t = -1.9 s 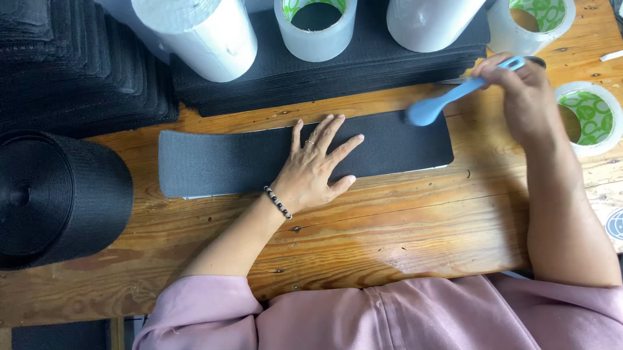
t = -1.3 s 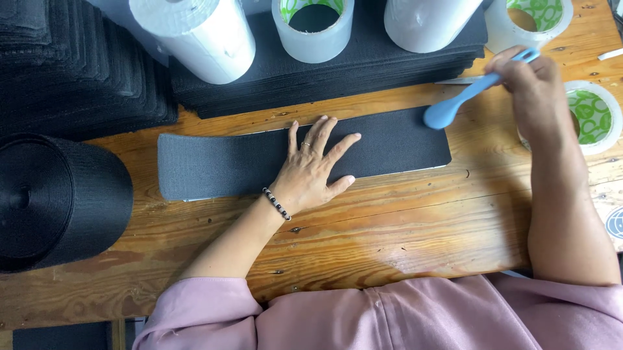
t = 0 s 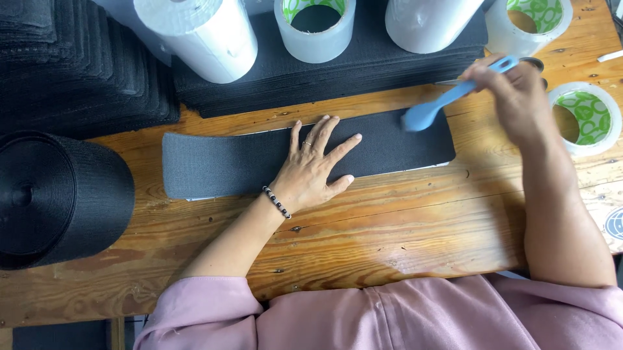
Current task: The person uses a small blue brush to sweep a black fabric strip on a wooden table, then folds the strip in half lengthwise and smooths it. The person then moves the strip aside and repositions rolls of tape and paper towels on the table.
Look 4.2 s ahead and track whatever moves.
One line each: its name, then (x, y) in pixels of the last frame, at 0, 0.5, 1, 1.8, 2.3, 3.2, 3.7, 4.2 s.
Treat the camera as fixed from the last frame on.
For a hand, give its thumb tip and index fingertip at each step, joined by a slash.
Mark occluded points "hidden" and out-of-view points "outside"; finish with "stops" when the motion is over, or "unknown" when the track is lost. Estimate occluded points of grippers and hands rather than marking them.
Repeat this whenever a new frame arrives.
small blue brush: (453, 94) (452, 87) (433, 96) (452, 100) (448, 127) (431, 131) (423, 130) (420, 110)
black fabric strip: (309, 154) (310, 153) (310, 153) (310, 153) (310, 154) (314, 152) (319, 151) (325, 151)
right hand: (476, 70)/(464, 78) (477, 63)/(463, 73) (453, 73)/(444, 82) (472, 77)/(462, 89) (455, 102)/(448, 112) (440, 107)/(435, 122) (436, 103)/(425, 116) (444, 82)/(431, 86)

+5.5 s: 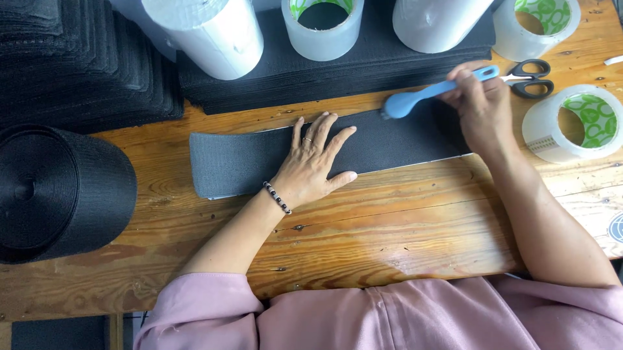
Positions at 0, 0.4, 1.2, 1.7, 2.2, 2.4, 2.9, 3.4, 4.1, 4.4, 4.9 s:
small blue brush: (433, 90) (416, 98) (416, 144) (396, 143) (402, 108) (430, 92) (435, 88) (379, 105) (424, 90) (382, 112) (392, 118)
black fabric strip: (337, 147) (343, 144) (347, 145) (348, 145) (349, 144) (350, 144) (358, 142) (359, 144) (369, 140) (374, 139) (376, 137)
left hand: (356, 174)/(352, 129) (359, 174)/(350, 130) (355, 176)/(348, 126) (355, 176)/(349, 126) (348, 175)/(346, 124) (350, 177)/(342, 126) (329, 180)/(334, 129) (325, 181)/(326, 133) (331, 178)/(329, 130) (328, 177)/(328, 128) (327, 179)/(319, 123)
right hand: (461, 71)/(452, 77) (440, 81)/(431, 86) (420, 118)/(418, 131) (411, 118)/(404, 125) (421, 90)/(413, 94) (461, 72)/(449, 81) (464, 68)/(452, 78) (399, 88)/(391, 91) (449, 69)/(438, 78) (402, 97)/(394, 102) (408, 99)/(400, 102)

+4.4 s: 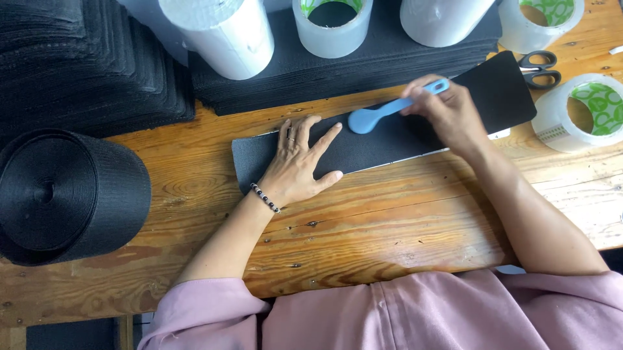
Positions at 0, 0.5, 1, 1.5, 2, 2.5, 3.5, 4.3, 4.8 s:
small blue brush: (392, 107) (403, 113) (423, 128) (419, 104) (417, 87) (418, 91) (401, 94) (399, 88) (385, 135)
black fabric strip: (386, 134) (387, 132) (386, 132) (386, 133) (387, 132) (397, 131) (403, 128) stops
left hand: (340, 173)/(339, 125) (339, 176)/(330, 120) (342, 174)/(331, 120) (339, 174)/(332, 121) (339, 175)/(332, 121) (339, 175)/(335, 129) (348, 173)/(336, 130) (329, 178)/(331, 129) (310, 181)/(308, 134)
right hand: (413, 91)/(405, 97) (418, 93)/(410, 97) (436, 100)/(430, 113) (440, 80)/(433, 89) (441, 68)/(430, 72) (440, 69)/(430, 78) (422, 75)/(412, 82) (425, 73)/(413, 77) (399, 109)/(394, 117)

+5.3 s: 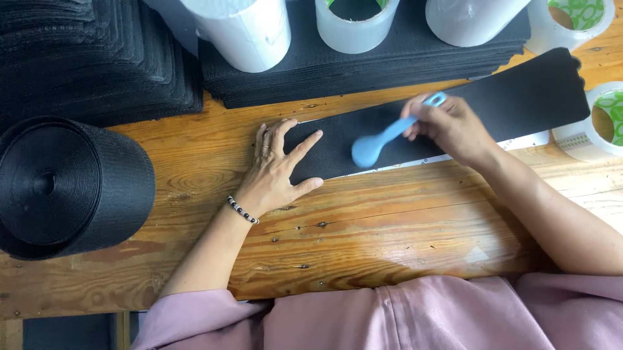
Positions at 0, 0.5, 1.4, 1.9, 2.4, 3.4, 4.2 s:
small blue brush: (394, 130) (382, 138) (378, 122) (369, 135) (362, 147) (357, 145) (353, 125)
left hand: (322, 182)/(321, 133) (322, 182)/(306, 125) (317, 183)/(305, 124) (319, 184)/(303, 124) (324, 186)/(304, 124) (319, 185)/(295, 123) (321, 184)/(291, 120)
right hand: (410, 104)/(402, 114) (393, 110)/(387, 119) (396, 96)/(388, 103) (385, 109)/(377, 117) (373, 123)/(367, 128) (370, 124)/(362, 127) (369, 108)/(361, 112)

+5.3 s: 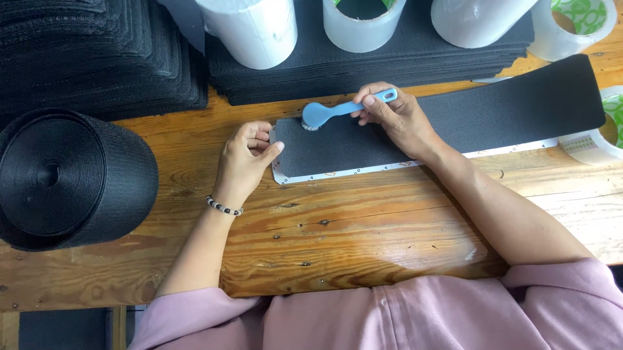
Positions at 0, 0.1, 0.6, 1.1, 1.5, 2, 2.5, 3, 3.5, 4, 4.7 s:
small blue brush: (344, 109) (344, 109) (342, 110) (325, 116) (321, 129) (319, 122) (316, 138) (319, 148) (327, 120) (324, 148) (321, 144)
black fabric strip: (439, 125) (439, 126) (439, 127) (443, 134) stops
left hand: (280, 146)/(265, 127) (280, 144)/(260, 121) (279, 146)/(266, 117) (284, 153)/(279, 116) (286, 157)/(283, 119) (286, 153)/(281, 119) (283, 156)/(282, 122) (275, 150)/(289, 126) (280, 142)/(279, 121) (270, 138)/(275, 117) (277, 150)/(285, 125)
right hand: (364, 96)/(355, 100) (364, 97)/(354, 101) (364, 97)/(354, 100) (344, 113)/(336, 110) (340, 117)/(330, 118) (340, 117)/(329, 114) (337, 125)/(327, 125) (337, 134)/(326, 136) (349, 109)/(337, 110) (341, 132)/(332, 134) (340, 127)/(331, 130)

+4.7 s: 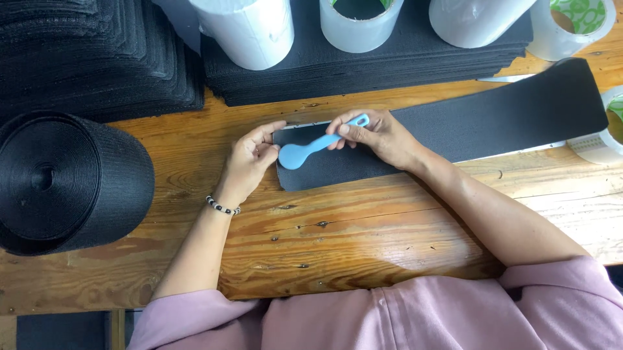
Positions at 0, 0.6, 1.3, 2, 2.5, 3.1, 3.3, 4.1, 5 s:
small blue brush: (319, 144) (345, 107) (341, 119) (347, 102) (376, 108) (357, 131) (373, 112) (372, 106) (377, 140)
black fabric strip: (442, 132) (441, 134) (428, 123) (428, 128) (421, 127) (421, 134) (420, 133) (407, 122) (403, 131)
left hand: (275, 150)/(282, 125) (276, 151)/(286, 128) (270, 144)/(271, 117) (268, 146)/(271, 116) (264, 142)/(266, 111) (265, 143)/(267, 114) (263, 143)/(267, 114) (316, 157)/(299, 107) (336, 174)/(325, 115)
right hand: (338, 127)/(328, 130) (369, 89)/(358, 97) (362, 95)/(351, 103) (370, 85)/(358, 89) (404, 94)/(391, 100) (376, 115)/(365, 118) (398, 97)/(387, 104) (396, 95)/(382, 99) (395, 118)/(386, 124)

